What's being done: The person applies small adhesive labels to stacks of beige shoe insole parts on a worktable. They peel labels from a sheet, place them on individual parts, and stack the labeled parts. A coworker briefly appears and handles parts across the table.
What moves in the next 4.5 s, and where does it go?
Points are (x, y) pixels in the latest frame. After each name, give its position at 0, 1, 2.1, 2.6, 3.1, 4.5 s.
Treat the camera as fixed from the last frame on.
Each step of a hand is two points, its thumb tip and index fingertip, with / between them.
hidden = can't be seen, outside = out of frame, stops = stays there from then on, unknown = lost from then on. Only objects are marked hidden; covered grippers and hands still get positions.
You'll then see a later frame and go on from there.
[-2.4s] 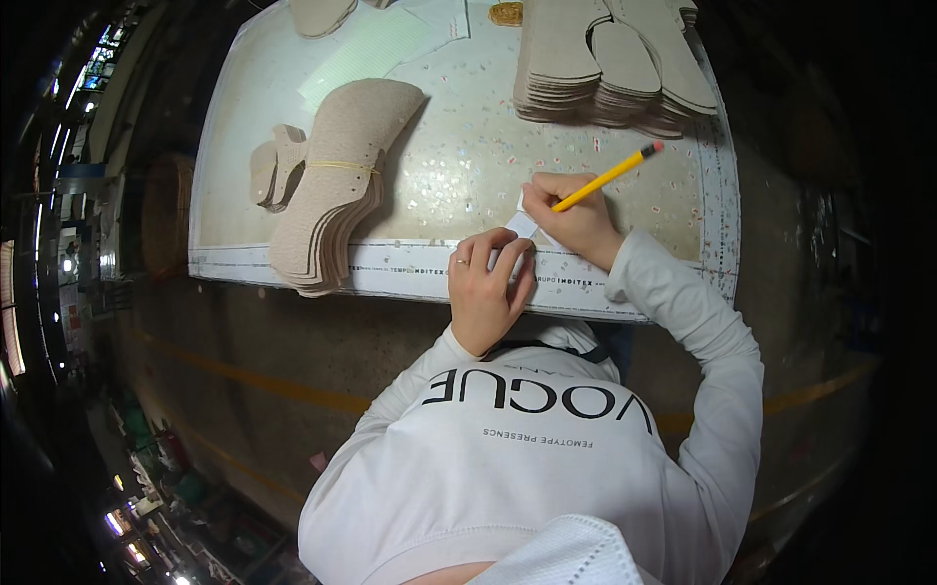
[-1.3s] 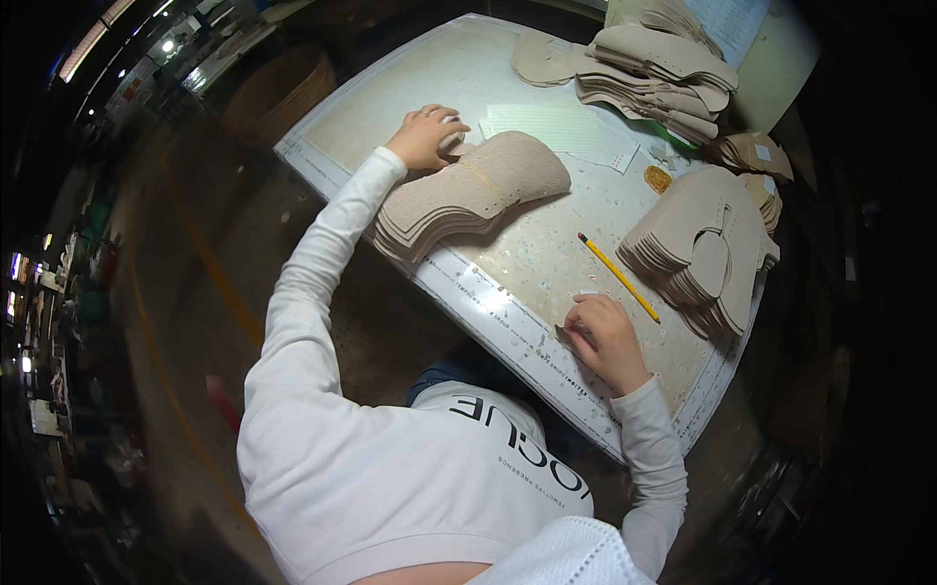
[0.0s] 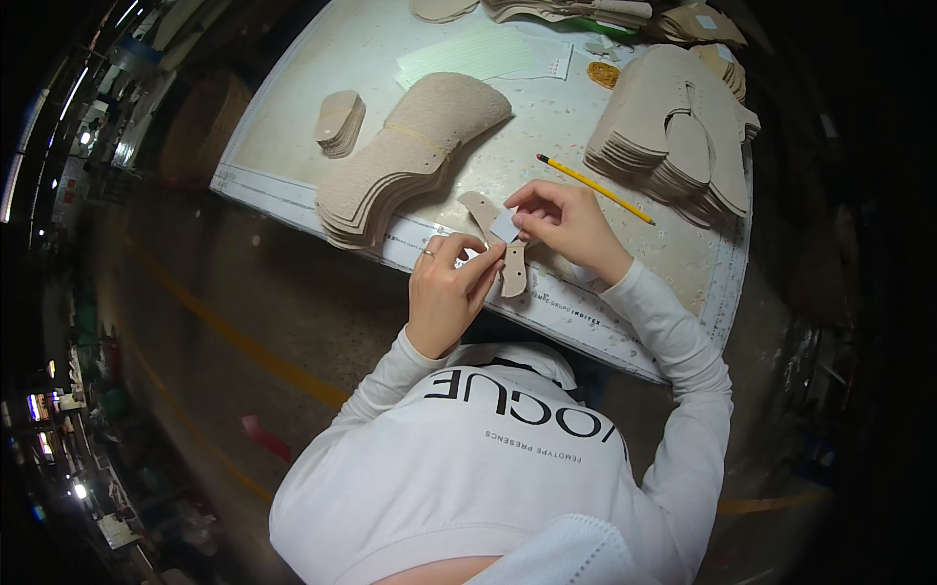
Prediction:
banded bundle of oval beige parts: (340, 121) (339, 121) (449, 146) (490, 170) (426, 147) (330, 159)
small white paper label: hidden hidden (500, 137) (499, 169) (422, 148) (325, 162)
small white paper label: hidden (569, 215) (569, 215) (569, 215) (569, 215) (418, 122)
left hand: (500, 268)/(502, 242) (356, 119)/(337, 109) (447, 192)/(422, 115) (484, 214)/(469, 134) (429, 183)/(396, 116) (353, 166)/(309, 146)
right hand: (519, 218)/(510, 207) (554, 211)/(544, 189) (520, 129)/(513, 116) (511, 157)/(503, 146) (587, 204)/(582, 188) (428, 117)/(434, 114)

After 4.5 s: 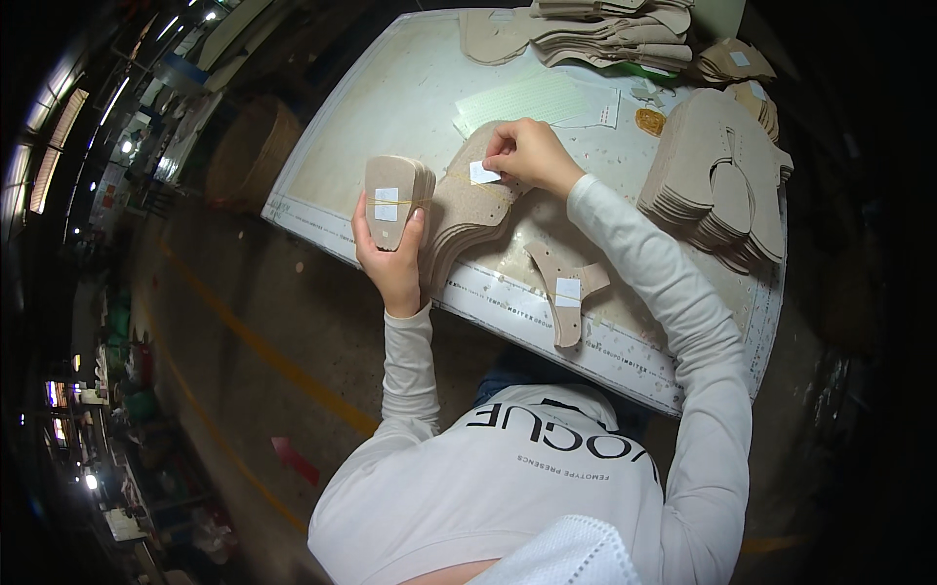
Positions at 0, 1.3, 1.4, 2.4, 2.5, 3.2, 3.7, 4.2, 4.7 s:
small banded bundle of Y-shaped beige parts: (567, 290) (571, 274) (573, 248) (484, 153) (484, 153) (485, 165) (385, 187) (366, 89) (379, 73)
banded bundle of oval beige parts: (391, 200) (447, 186) (449, 185) (441, 200) (441, 200) (447, 216) (355, 239) (345, 121) (358, 106)
large banded bundle of long beige parts: (468, 197) (468, 197) (468, 197) (468, 197) (485, 199) (497, 218) (400, 233) (374, 132) (383, 115)
small white paper label: (568, 292) (574, 277) (577, 253) (484, 153) (484, 153) (485, 165) (385, 187) (366, 88) (380, 72)
small white paper label: (387, 203) (443, 184) (444, 185) (436, 195) (436, 195) (444, 212) (353, 236) (342, 115) (357, 101)
left hand: (418, 211)/(373, 187) (448, 222)/(412, 177) (436, 226)/(402, 184) (413, 250)/(378, 225) (408, 253)/(393, 238) (409, 272)/(408, 255) (333, 292)/(343, 275) (324, 162)/(335, 157) (330, 155)/(341, 153)
right hand: (488, 164)/(494, 162) (600, 262)/(568, 244) (604, 237)/(568, 219) (550, 161)/(545, 105) (555, 183)/(554, 139) (515, 265)/(506, 220) (519, 266)/(501, 244) (517, 268)/(501, 250) (516, 270)/(501, 254)

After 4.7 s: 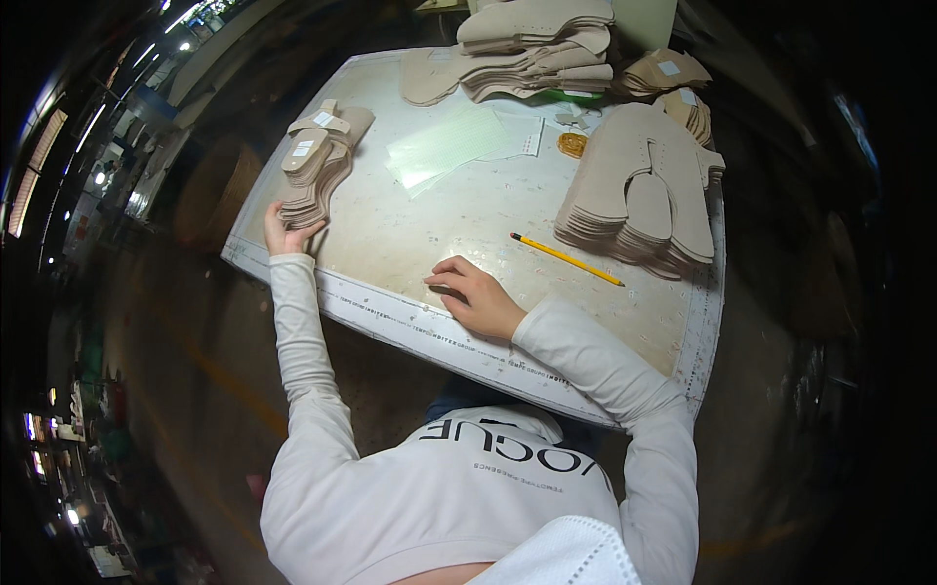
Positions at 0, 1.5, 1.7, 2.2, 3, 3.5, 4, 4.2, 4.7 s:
yellow pencil: (567, 259) (567, 259) (567, 259) (567, 259) (567, 259) (567, 259) (569, 257) (592, 241) hidden
thick stack of perforated Y-shaped beige parts: (714, 165) (709, 163) (713, 162) (741, 169) (580, 317) (576, 313) (557, 316) (564, 299) (534, 241)
left hand: (280, 200)/(291, 197) (465, 257)/(471, 251) (475, 255)/(481, 249) (512, 265)/(518, 249) (552, 353)/(563, 269) (574, 367)/(562, 251) (542, 354)/(547, 273) (553, 341)/(549, 259) (542, 231)/(535, 252)
right hand: (445, 300)/(430, 286) (701, 148)/(705, 169) (698, 151)/(700, 167) (776, 165)/(763, 150) (556, 373)/(600, 289) (542, 371)/(591, 271) (595, 282)/(603, 274) (624, 272)/(632, 267) (694, 284)/(699, 270)

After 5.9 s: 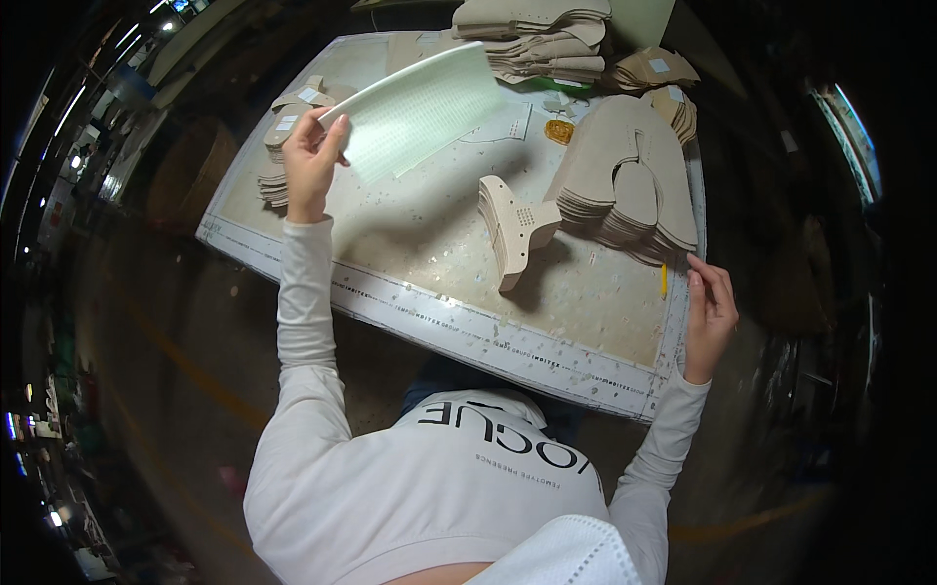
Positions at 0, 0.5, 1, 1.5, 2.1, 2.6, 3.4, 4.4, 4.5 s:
pale green sticker sheet: (417, 114) (460, 310) (439, 240) (410, 239) (450, 234) (453, 261) (460, 263) (477, 263) (477, 263)
left hand: (341, 122)/(343, 114) (329, 241)/(381, 235) (440, 256)/(458, 220) (401, 252)/(414, 231) (484, 279)/(474, 248) (488, 302)/(489, 283) (493, 305)/(493, 287) (503, 309)/(508, 304) (504, 309)/(508, 306)
right hand: (688, 276)/(689, 254) (541, 320)/(547, 273) (581, 263)/(570, 239) (541, 281)/(549, 240) (542, 276)/(548, 242) (555, 272)/(558, 259) (563, 270)/(573, 254) (555, 274)/(603, 234) (553, 274)/(596, 236)

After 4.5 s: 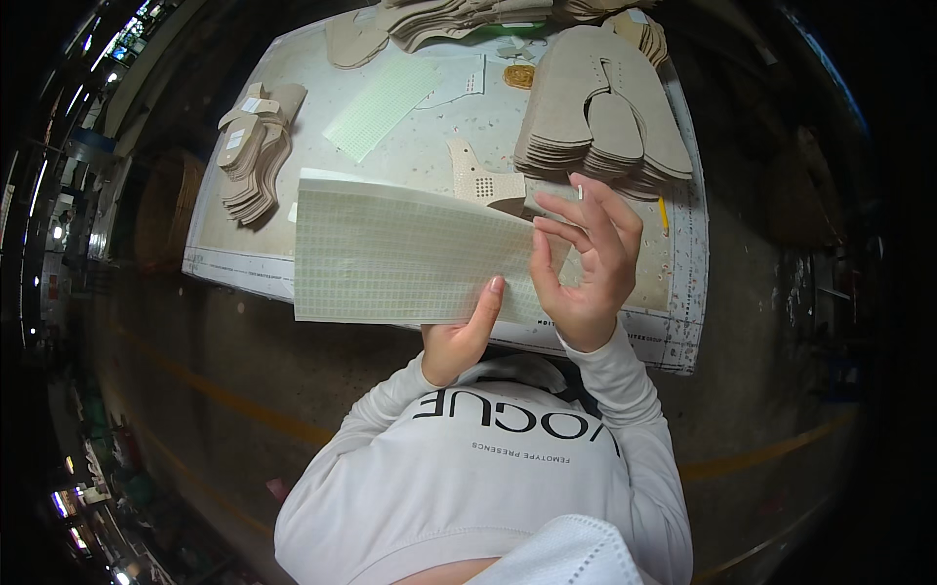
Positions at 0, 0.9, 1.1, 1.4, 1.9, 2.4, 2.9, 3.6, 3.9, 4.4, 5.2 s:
pale green sticker sheet: (425, 252) (370, 196) stops
left hand: (491, 280)/(495, 275) (377, 213)/(357, 178) (376, 180)/(358, 148) (492, 200)/(485, 169) (474, 193)/(483, 157) (488, 197)/(478, 162) (478, 195)/(482, 158) (486, 199)/(489, 157) (484, 200)/(482, 161) (483, 198)/(486, 162) (483, 202)/(490, 163)
right hand: (535, 233)/(571, 185) (572, 218)/(574, 192) (555, 211)/(560, 204) (510, 182)/(516, 178) (512, 178)/(514, 174) (513, 175)/(488, 124) (510, 172)/(491, 119) (513, 179)/(471, 110) (527, 159)/(504, 89) (525, 168)/(498, 87) (512, 180)/(468, 109)

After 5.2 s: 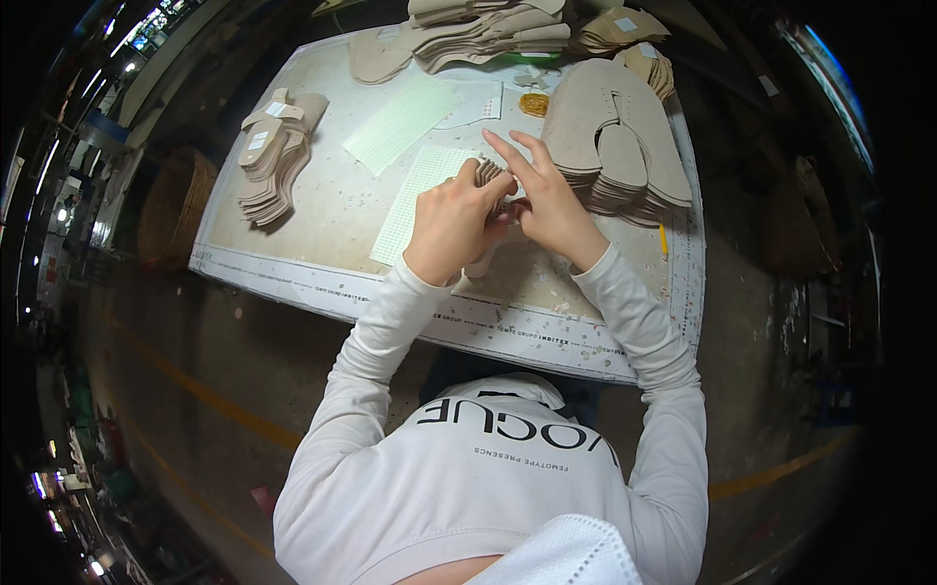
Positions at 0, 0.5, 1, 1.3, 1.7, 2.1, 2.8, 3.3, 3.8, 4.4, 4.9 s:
thin stack of perforated Y-shaped beige parts: hidden hidden (564, 220) (584, 265) (581, 262) (576, 301) hidden hidden hidden hidden hidden
pale green sticker sheet: (411, 195) (411, 195) (411, 195) (428, 211) (394, 185) (481, 221) (476, 259) (483, 262) (496, 258) (504, 257) (504, 258)
left hand: (496, 221)/(505, 185) (491, 221)/(496, 168) (421, 223)/(388, 185) (421, 247)/(382, 207) (381, 206)/(376, 188) (514, 273)/(500, 238) (502, 276)/(505, 264) (505, 275)/(511, 280) (511, 275)/(510, 260) (517, 276)/(514, 260) (520, 277)/(515, 260)
right hand: (523, 202)/(488, 132) (527, 163)/(507, 157) (586, 216)/(574, 195) (599, 281)/(599, 244) (593, 274)/(594, 225) (566, 246)/(570, 195) (571, 237)/(573, 219) (568, 240)/(571, 226) (562, 240)/(570, 211) (558, 243)/(589, 198) (559, 247)/(602, 189)

